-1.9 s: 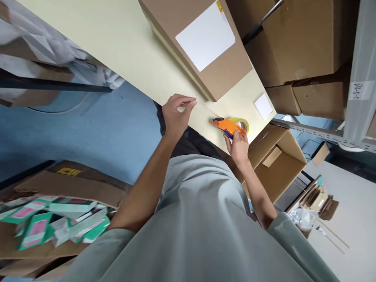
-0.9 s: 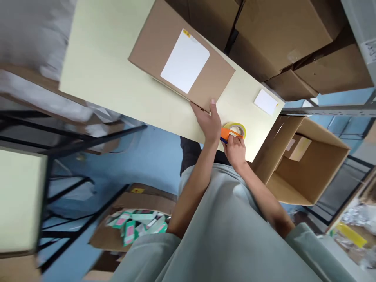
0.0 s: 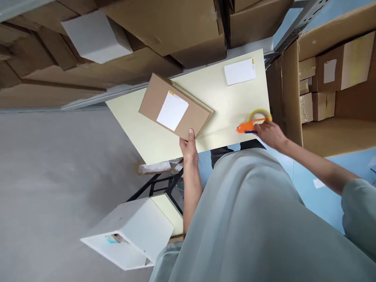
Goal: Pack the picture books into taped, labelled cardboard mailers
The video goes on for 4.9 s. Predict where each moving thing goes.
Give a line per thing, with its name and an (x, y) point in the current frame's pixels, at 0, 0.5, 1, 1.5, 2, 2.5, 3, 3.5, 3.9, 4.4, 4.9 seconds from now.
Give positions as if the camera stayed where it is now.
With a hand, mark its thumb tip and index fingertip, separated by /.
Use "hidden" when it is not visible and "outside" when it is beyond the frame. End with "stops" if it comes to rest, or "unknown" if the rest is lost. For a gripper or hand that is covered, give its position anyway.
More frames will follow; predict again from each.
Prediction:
small brown cardboard mailer box: (176, 108) (179, 107) (180, 129) (181, 127) (183, 130) (168, 138) (170, 136) (170, 137) (159, 141) (114, 192) (130, 165)
orange tape dispenser with tape roll: (254, 124) (222, 88) (206, 140) (235, 133) (212, 96) (212, 134) (243, 112) (220, 100) (191, 86) outside outside
left hand: (190, 128)/(186, 124) (192, 130)/(188, 126) (163, 129)/(158, 124) (162, 125)/(158, 124) (163, 127)/(158, 123) (196, 134)/(198, 128) (208, 142)/(203, 137) (201, 139)/(206, 136) (199, 143)/(203, 137) unknown
right hand: (253, 131)/(253, 130) (233, 87)/(231, 99) (212, 143)/(208, 146) (241, 137)/(236, 135) (219, 103)/(218, 100) (215, 141)/(213, 139) (243, 122)/(241, 117) unknown

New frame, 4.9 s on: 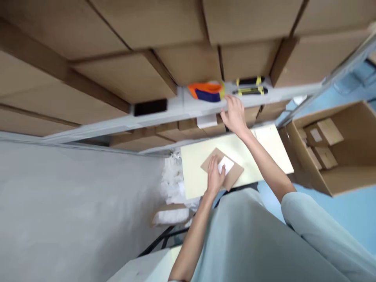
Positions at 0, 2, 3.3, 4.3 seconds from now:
small brown cardboard mailer box: (223, 168) (234, 156) (241, 148) (239, 149)
right hand: (224, 111)/(225, 100) (248, 153)/(252, 154) (269, 143)/(266, 139) (269, 133)/(268, 133)

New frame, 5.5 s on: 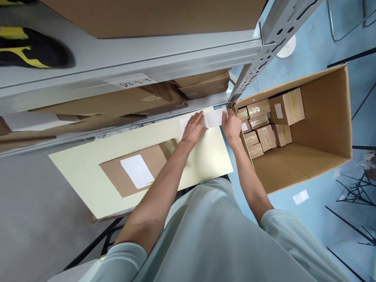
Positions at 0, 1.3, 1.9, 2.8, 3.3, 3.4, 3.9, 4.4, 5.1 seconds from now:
white shipping label with yellow corner: (214, 118) (228, 126) (186, 171) outside outside outside outside outside outside
left hand: (206, 128)/(204, 115) (206, 128)/(206, 116) (175, 194)/(189, 180) outside outside outside outside outside (75, 268)/(79, 264)
right hand: (224, 111)/(224, 115) (239, 121)/(236, 125) (188, 190)/(187, 184) outside outside outside outside outside outside

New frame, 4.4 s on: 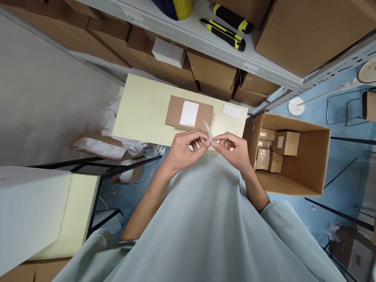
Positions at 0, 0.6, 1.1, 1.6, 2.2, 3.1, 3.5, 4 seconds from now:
white shipping label with yellow corner: (209, 131) (176, 127) (132, 117) (114, 126) (122, 97) (191, 125) (185, 123) (174, 123)
label backing paper: hidden (160, 127) outside outside hidden hidden hidden hidden
left hand: (210, 142)/(209, 146) (143, 131)/(146, 131) (7, 80)/outside (21, 43)/(34, 46) (95, 95)/(108, 105) (182, 127)/(179, 131) (178, 126)/(178, 128) (164, 120)/(165, 123)
right hand: (210, 143)/(211, 141) (185, 122)/(188, 127) (130, 118)/(140, 127) (112, 126)/(124, 134) (115, 127)/(121, 129) (202, 125)/(204, 128) (193, 129)/(192, 133) (183, 122)/(185, 127)

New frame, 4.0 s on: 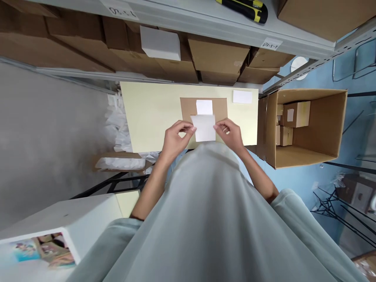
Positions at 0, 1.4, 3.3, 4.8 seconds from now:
small brown cardboard mailer box: (204, 112) (204, 112) (203, 112) (319, 135)
white shipping label with yellow corner: (204, 128) (205, 114) (203, 109) (311, 128)
left hand: (194, 127)/(194, 129) (200, 117)/(198, 118) (189, 128)/(180, 117) (303, 131)/(296, 126)
right hand: (214, 125)/(215, 128) (212, 114)/(213, 114) (218, 127)/(224, 119) (310, 149)/(304, 145)

